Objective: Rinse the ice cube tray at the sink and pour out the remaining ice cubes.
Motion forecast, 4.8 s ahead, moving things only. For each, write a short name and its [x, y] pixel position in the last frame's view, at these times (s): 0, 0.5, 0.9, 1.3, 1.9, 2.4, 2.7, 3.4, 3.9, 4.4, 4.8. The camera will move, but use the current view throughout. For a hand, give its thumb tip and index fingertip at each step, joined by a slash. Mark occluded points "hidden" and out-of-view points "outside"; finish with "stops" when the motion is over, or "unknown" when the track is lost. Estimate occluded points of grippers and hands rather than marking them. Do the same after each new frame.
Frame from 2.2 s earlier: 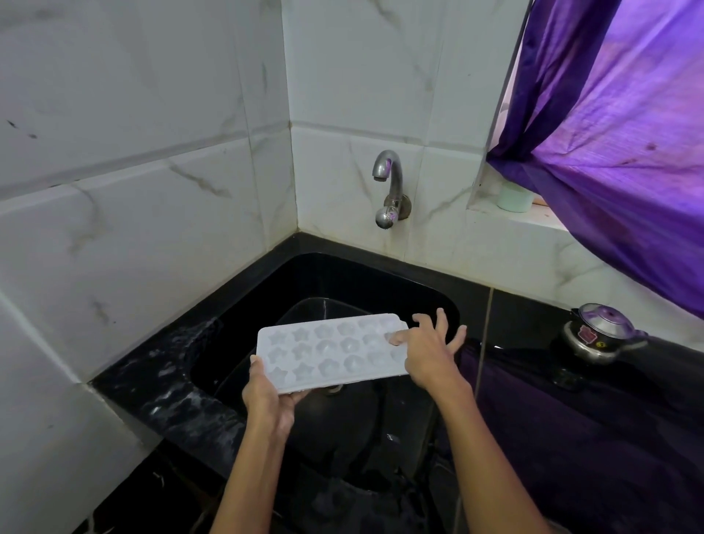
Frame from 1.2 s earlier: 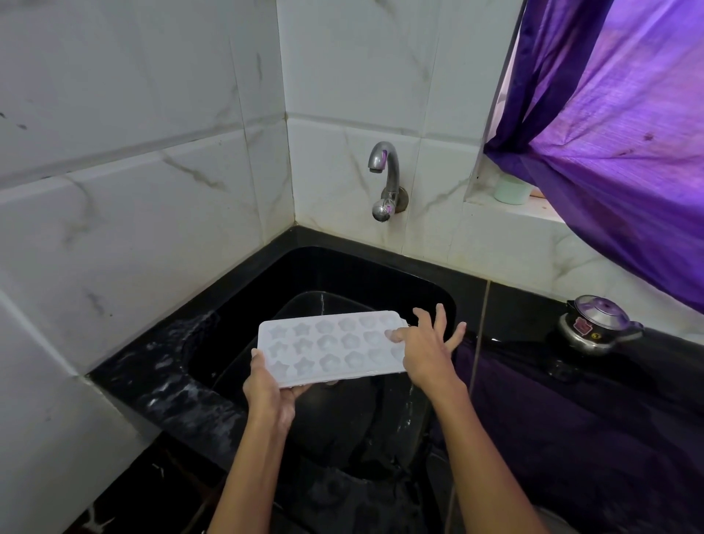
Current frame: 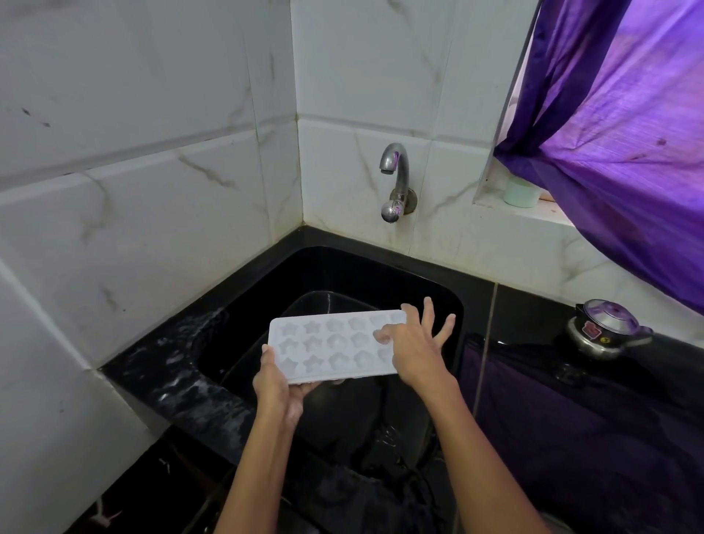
right hand: [411, 351]/[378, 335] [415, 353]/[379, 339] [415, 354]/[379, 337] [396, 356]/[351, 334] [396, 355]/[355, 336] [398, 357]/[355, 335] [396, 357]/[352, 335] [377, 353]/[336, 338] [374, 353]/[333, 335] [372, 350]/[338, 333] [343, 349]/[311, 336]

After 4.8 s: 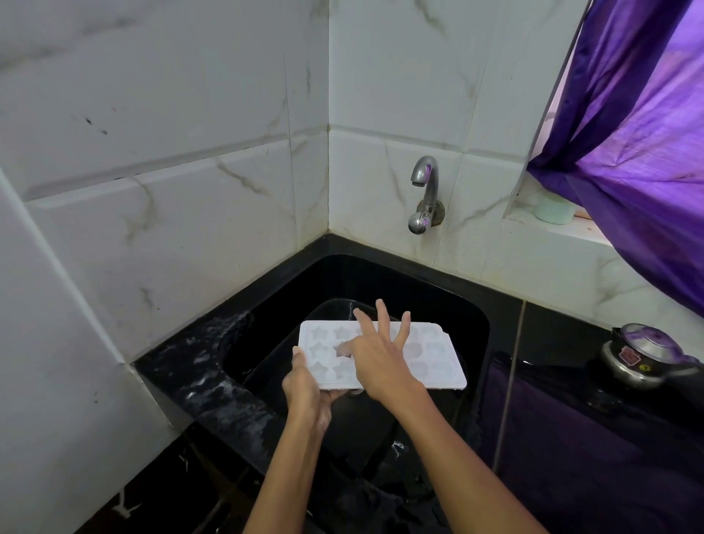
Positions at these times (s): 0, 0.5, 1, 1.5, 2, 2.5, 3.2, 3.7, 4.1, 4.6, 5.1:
white ice cube tray: [378, 355] [380, 357] [378, 355] [377, 356] [376, 357] [363, 354] [359, 347] [362, 348] stops
left hand: [302, 345]/[327, 350] [303, 348]/[329, 351] [301, 347]/[326, 350] [299, 347]/[324, 350] [299, 348]/[323, 353] [291, 344]/[314, 348] [285, 340]/[308, 342] [288, 342]/[312, 345] stops
right hand: [367, 360]/[336, 344] [361, 358]/[342, 349] [364, 353]/[339, 334] [328, 363]/[313, 349] [321, 360]/[311, 349] [433, 330]/[395, 300] [455, 380]/[419, 360] [461, 383]/[424, 359] [459, 383]/[421, 351] stops

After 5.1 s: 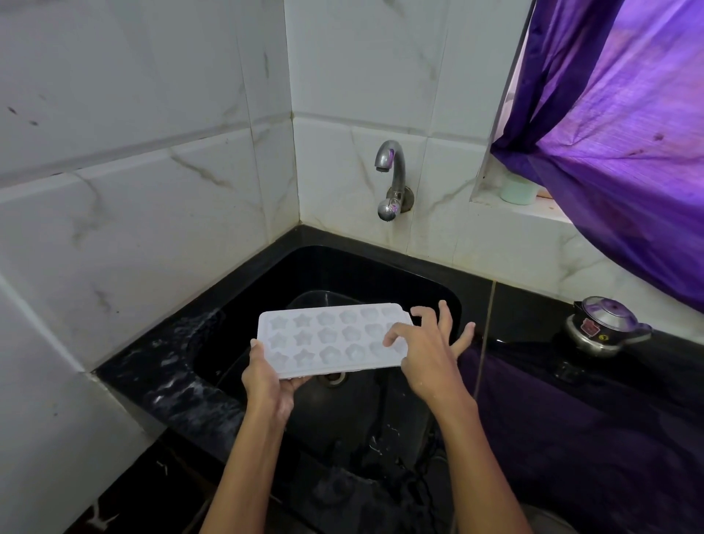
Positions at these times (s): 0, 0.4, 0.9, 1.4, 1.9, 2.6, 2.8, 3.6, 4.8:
white ice cube tray: [337, 339] [338, 340] [342, 340] [338, 338] [340, 339] [343, 340] [344, 340] [353, 340] [359, 341]
left hand: [259, 337]/[284, 337] [261, 339]/[285, 339] [266, 336]/[288, 340] [262, 337]/[286, 338] [264, 336]/[289, 338] [267, 336]/[291, 339] [268, 336]/[294, 338] [273, 336]/[299, 338] [280, 336]/[308, 338]
right hand: [428, 362]/[388, 337] [416, 366]/[374, 343] [414, 369]/[379, 353] [412, 363]/[380, 342] [394, 368]/[352, 350] [394, 369]/[355, 351] [396, 369]/[358, 348] [374, 366]/[338, 355] [370, 367]/[333, 347]

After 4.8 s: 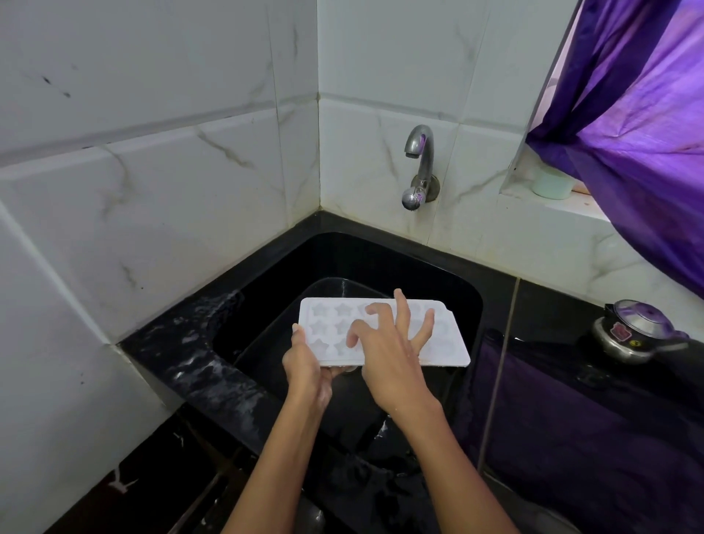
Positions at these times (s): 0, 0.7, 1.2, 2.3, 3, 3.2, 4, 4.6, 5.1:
white ice cube tray: [380, 331] [378, 329] [376, 330] [373, 330] [392, 330] [387, 331] [404, 302] [511, 323] [609, 426]
left hand: [300, 321]/[328, 325] [297, 322]/[326, 325] [298, 323]/[328, 326] [296, 319]/[323, 322] [346, 350]/[346, 366] [359, 350]/[356, 366] [369, 333]/[368, 345] [400, 328]/[399, 342] [510, 402]/[499, 391]
right hand: [390, 358]/[354, 336] [365, 356]/[338, 339] [341, 354]/[318, 335] [434, 321]/[432, 338] [422, 303]/[426, 293] [402, 309]/[407, 286] [417, 317]/[425, 289] [561, 324]/[571, 309] [695, 455]/[689, 471]

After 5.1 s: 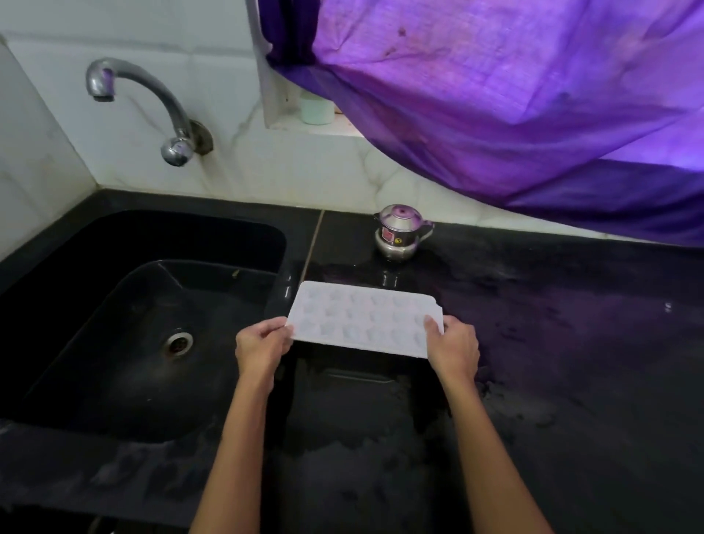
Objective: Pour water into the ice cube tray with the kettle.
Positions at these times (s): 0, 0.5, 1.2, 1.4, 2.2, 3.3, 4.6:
small steel kettle with pink lid: [398, 232] [398, 232] [402, 235] [410, 242] [486, 302] [483, 311] [461, 299]
left hand: [291, 329]/[285, 322] [296, 324]/[287, 315] [381, 265]/[369, 254] [385, 275]/[374, 265] [480, 345]/[457, 309] [492, 361]/[475, 318] [463, 355]/[452, 305]
right hand: [430, 315]/[434, 328] [430, 303]/[454, 299] [415, 228]/[419, 243] [422, 238]/[427, 253] [511, 289]/[516, 309] [504, 292]/[510, 313] [479, 280]/[487, 306]

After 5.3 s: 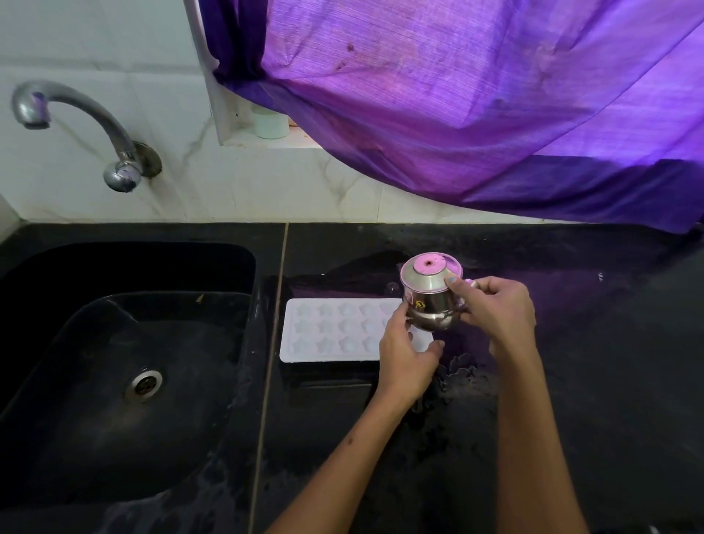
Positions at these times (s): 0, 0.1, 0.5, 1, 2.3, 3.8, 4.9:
small steel kettle with pink lid: [431, 292] [428, 292] [420, 294] [417, 294] [394, 293] [368, 290] [353, 287]
left hand: [440, 342]/[419, 294] [436, 341]/[416, 296] [432, 341]/[411, 300] [427, 342]/[403, 301] [413, 344]/[386, 299] [388, 339]/[362, 298] [374, 332]/[343, 294]
right hand: [446, 275]/[455, 298] [442, 276]/[452, 298] [438, 272]/[444, 294] [435, 273]/[440, 295] [410, 272]/[417, 291] [384, 267]/[389, 281] [366, 263]/[372, 279]

